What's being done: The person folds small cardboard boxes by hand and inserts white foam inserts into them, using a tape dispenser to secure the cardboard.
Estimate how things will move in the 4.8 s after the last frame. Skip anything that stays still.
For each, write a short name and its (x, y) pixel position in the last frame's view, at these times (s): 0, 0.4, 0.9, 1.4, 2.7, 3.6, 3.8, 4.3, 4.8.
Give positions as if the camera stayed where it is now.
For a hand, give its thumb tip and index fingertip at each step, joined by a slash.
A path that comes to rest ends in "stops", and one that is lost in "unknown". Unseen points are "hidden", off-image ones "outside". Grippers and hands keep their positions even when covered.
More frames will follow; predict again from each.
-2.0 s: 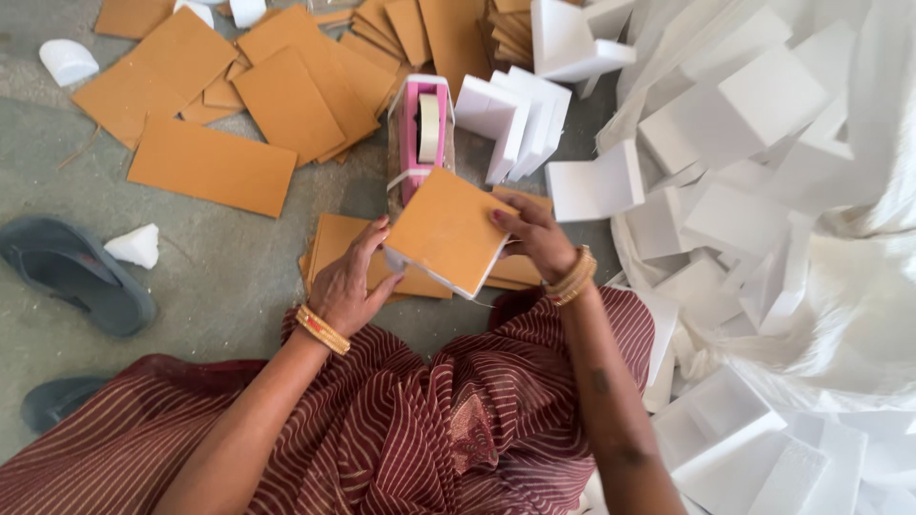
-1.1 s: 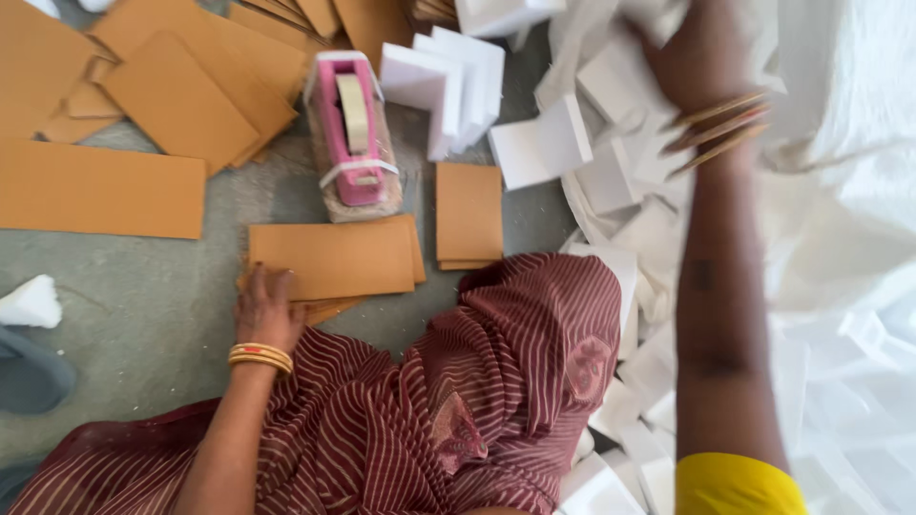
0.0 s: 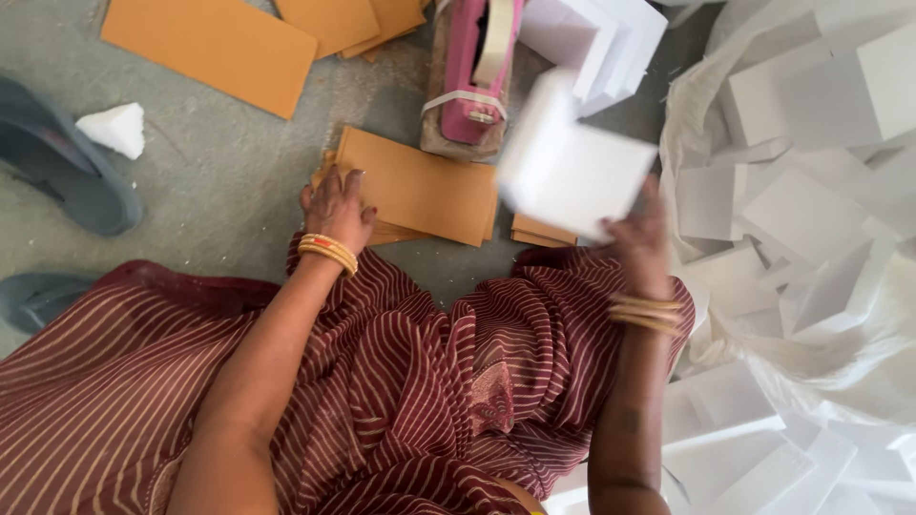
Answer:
white L-shaped foam insert: (570, 164) (489, 220) (445, 208) (445, 213) (457, 203) (454, 220) (442, 225) (438, 223) (426, 227)
long brown cardboard sheet: (415, 186) (304, 215) (278, 228) (349, 208) (510, 160) (519, 217) (513, 200) hidden hidden
left hand: (370, 211)/(353, 170) (366, 211)/(350, 175) (364, 195)/(338, 168) (414, 212)/(371, 169) (414, 241)/(401, 189) (408, 232)/(397, 198) (421, 215)/(413, 183) (431, 204)/(439, 177) (425, 214)/(408, 175)
right hand: (608, 223)/(647, 181) (527, 262)/(575, 207) (493, 242)/(522, 191) (480, 244)/(509, 204) (467, 228)/(492, 200) (461, 208)/(469, 169) (457, 202)/(463, 172) (450, 214)/(457, 163) (456, 209)/(452, 183)

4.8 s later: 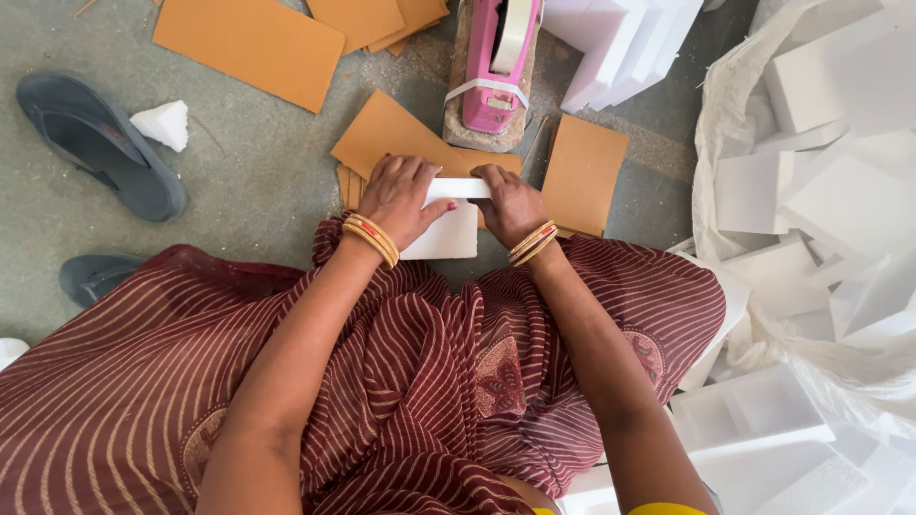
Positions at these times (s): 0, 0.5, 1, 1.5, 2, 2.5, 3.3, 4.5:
white L-shaped foam insert: (448, 215) (447, 207) (463, 202) (465, 192) (458, 206) (459, 177) stops
folded brown cardboard sheet: (581, 173) (581, 173) (581, 173) (580, 169) (600, 176) (443, 232) (449, 225) (449, 219)
left hand: (449, 203)/(432, 163) (444, 185)/(436, 160) (450, 184)/(448, 155) (454, 177)/(451, 148) (460, 182)/(453, 158) (461, 184)/(453, 165) (446, 201)/(440, 159) (434, 195)/(413, 168)
right hand: (480, 198)/(477, 171) (468, 192)/(477, 166) (532, 181)/(544, 136) (581, 182)/(615, 120) (625, 184)/(652, 160) (467, 215)/(467, 178) (465, 203)/(471, 156) (467, 196)/(475, 176)

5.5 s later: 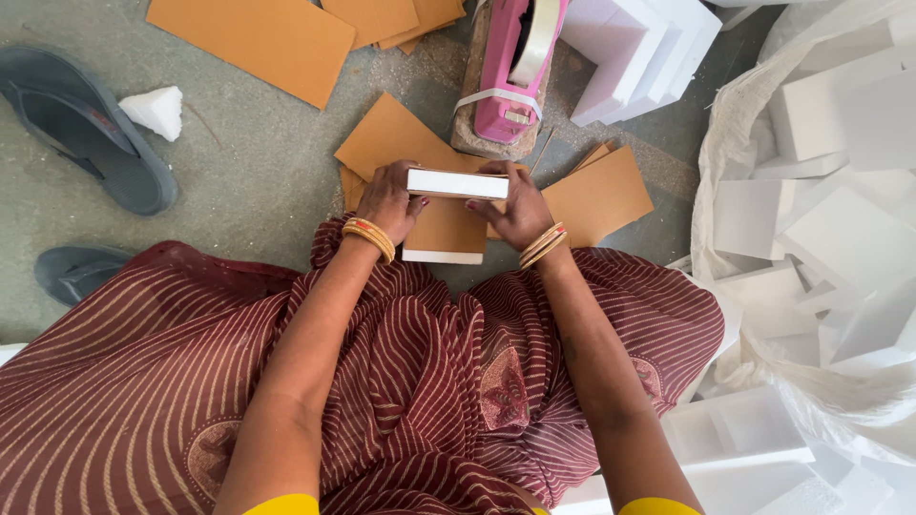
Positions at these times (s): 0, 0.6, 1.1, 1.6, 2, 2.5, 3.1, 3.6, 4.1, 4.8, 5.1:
white L-shaped foam insert: (457, 185) (478, 183) (483, 185) (485, 176) (489, 169) (489, 169) (491, 178) (494, 180) (484, 189) (481, 191) (484, 215)
long brown cardboard sheet: (458, 172) hidden hidden hidden hidden hidden hidden hidden (474, 168) (473, 170) (471, 190)
folded brown cardboard sheet: (447, 223) (458, 221) (464, 223) (467, 214) (458, 210) (461, 217) (463, 224) (461, 225) (465, 223) (466, 226) (465, 238)
left hand: (428, 200)/(414, 169) (456, 193)/(453, 154) (457, 189)/(457, 156) (459, 185)/(458, 157) (460, 180)/(460, 153) (461, 182)/(463, 149) (463, 184)/(469, 151) (445, 179)/(464, 153) (432, 193)/(461, 162) (436, 195)/(463, 162) (449, 204)/(468, 182)
right hand: (469, 207)/(488, 167) (481, 203)/(501, 176) (488, 200)/(502, 172) (525, 92)/(517, 107) (483, 209)/(479, 213) (485, 192)/(487, 201) (474, 200)/(508, 168) (491, 211)/(509, 179) (498, 159)/(529, 111) (493, 155)/(530, 105) (490, 195)/(508, 154)

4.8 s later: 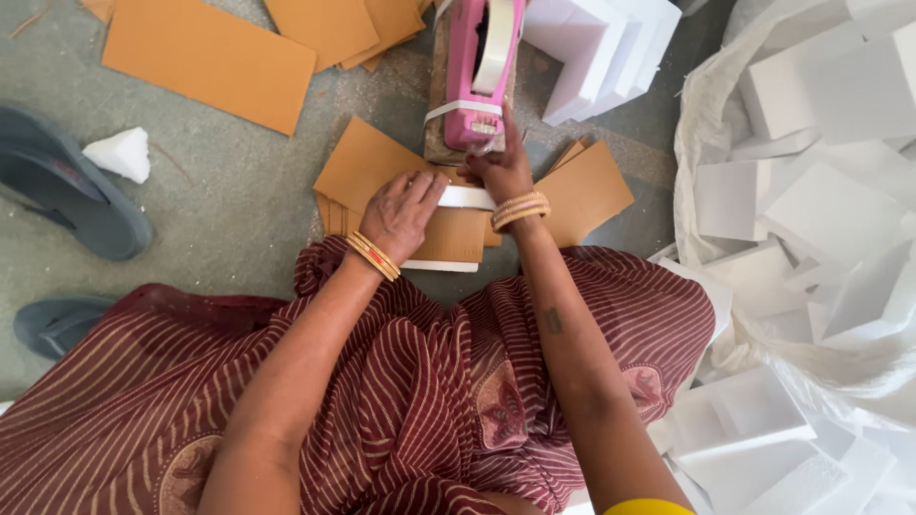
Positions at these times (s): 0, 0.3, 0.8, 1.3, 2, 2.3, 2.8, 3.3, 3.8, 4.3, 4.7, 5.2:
white L-shaped foam insert: (464, 197) (471, 219) (461, 223) (432, 142) (440, 169) (452, 171) (459, 172) (473, 180) (474, 176) (474, 173) (477, 170) (476, 180)
long brown cardboard sheet: (452, 177) (454, 196) (461, 203) hidden hidden hidden hidden hidden hidden hidden hidden hidden
folded brown cardboard sheet: (452, 235) (454, 244) (448, 250) (432, 185) (444, 216) (453, 222) (451, 222) (454, 223) (455, 221) (446, 223) (452, 222) (454, 228)
left hand: (419, 207)/(441, 171) (432, 214)/(448, 191) (423, 221)/(437, 196) (391, 199)/(363, 190) (433, 245)/(424, 236) (437, 189)/(431, 132) (447, 186)/(427, 144) (451, 188)/(449, 157) (450, 184)/(446, 161) (451, 185)/(449, 157) (453, 184)/(450, 154) (429, 188)/(445, 159)
right hand: (473, 158)/(505, 103) (476, 197)/(490, 154) (484, 181)/(488, 176) (478, 207)/(494, 164) (470, 193)/(468, 156) (471, 192)/(472, 158) (463, 192)/(486, 161) (493, 195)/(489, 159) (484, 125)/(483, 133) (463, 200)/(460, 201) (461, 189)/(486, 192) (466, 199)/(503, 163)

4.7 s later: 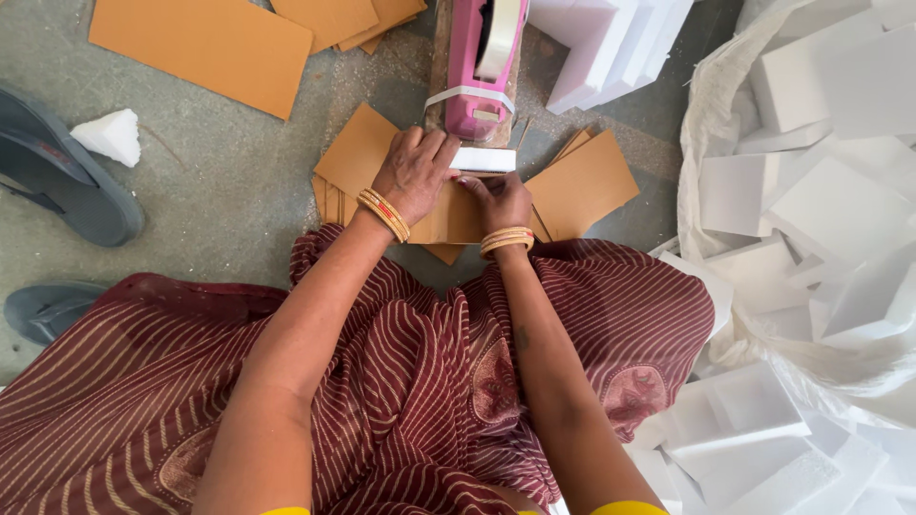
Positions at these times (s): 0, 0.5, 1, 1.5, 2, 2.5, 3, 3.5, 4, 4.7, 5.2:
white L-shaped foam insert: (479, 160) (479, 169) (479, 186) (476, 181) (471, 217) (443, 193) (460, 185) (467, 177) (456, 179) (466, 180) (474, 164)
long brown cardboard sheet: hidden hidden (477, 168) (472, 164) (454, 188) (449, 182) (442, 176) hidden hidden hidden hidden
folded brown cardboard sheet: (454, 212) (456, 218) (458, 223) (462, 224) (452, 243) (451, 231) (455, 226) (461, 217) (455, 220) (469, 205) (479, 185)
left hand: (455, 174)/(453, 143) (431, 177)/(448, 148) (432, 187)/(452, 162) (431, 188)/(453, 161) (435, 209)/(451, 185) (416, 204)/(417, 177) (445, 225)/(430, 172) (453, 197)/(447, 159) (446, 195)/(455, 148) (444, 188)/(438, 154) (449, 176)/(440, 143)
right hand: (464, 179)/(488, 182) (468, 189)/(506, 153) (509, 182)/(507, 146) (482, 138)/(506, 92) (466, 185)/(492, 136) (488, 176)/(487, 169) (471, 204)/(484, 176) (470, 200)/(488, 172) (457, 200)/(470, 167) (515, 99)/(511, 104) (470, 206)/(470, 203)

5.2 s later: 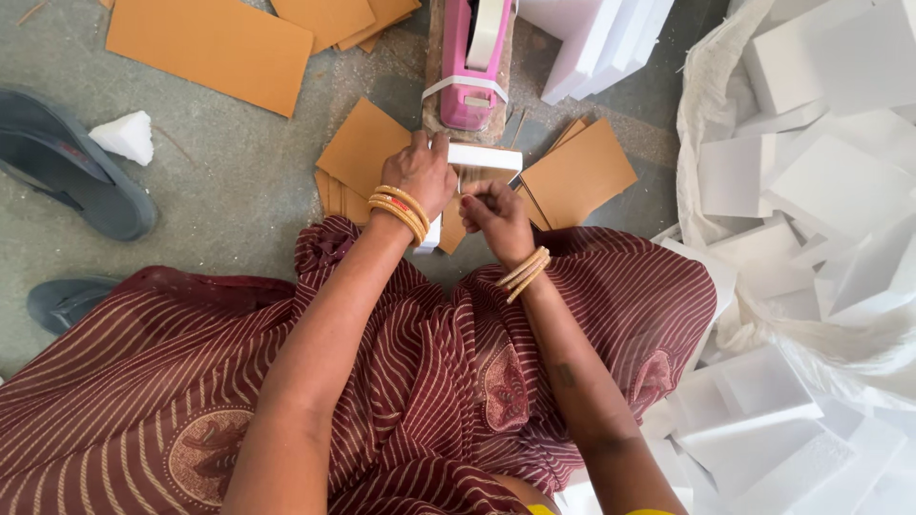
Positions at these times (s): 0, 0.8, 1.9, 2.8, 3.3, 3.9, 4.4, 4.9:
white L-shaped foam insert: (469, 156) (472, 161) (463, 180) (488, 221) (472, 225) (480, 214) (635, 167) hidden
long brown cardboard sheet: hidden hidden (458, 158) (462, 184) (482, 193) (477, 243) (606, 169) hidden
folded brown cardboard sheet: (475, 177) (477, 181) (463, 204) hidden hidden hidden hidden hidden
long brown cardboard sheet: (366, 153) (366, 153) (366, 153) (366, 153) (366, 153) (366, 153) (419, 179) (413, 164)
left hand: (445, 169)/(435, 137) (448, 168)/(443, 134) (444, 191)/(443, 157) (461, 215)/(471, 191) (435, 223)/(448, 197) (492, 210)/(451, 157) (408, 195)/(389, 189) (404, 203)/(390, 181)
right hand: (467, 199)/(467, 196) (461, 182)/(462, 199) (473, 138)/(502, 91) (476, 184)/(507, 139) (514, 167)/(503, 171) (506, 210)/(501, 194) (589, 129)/(573, 96) unknown

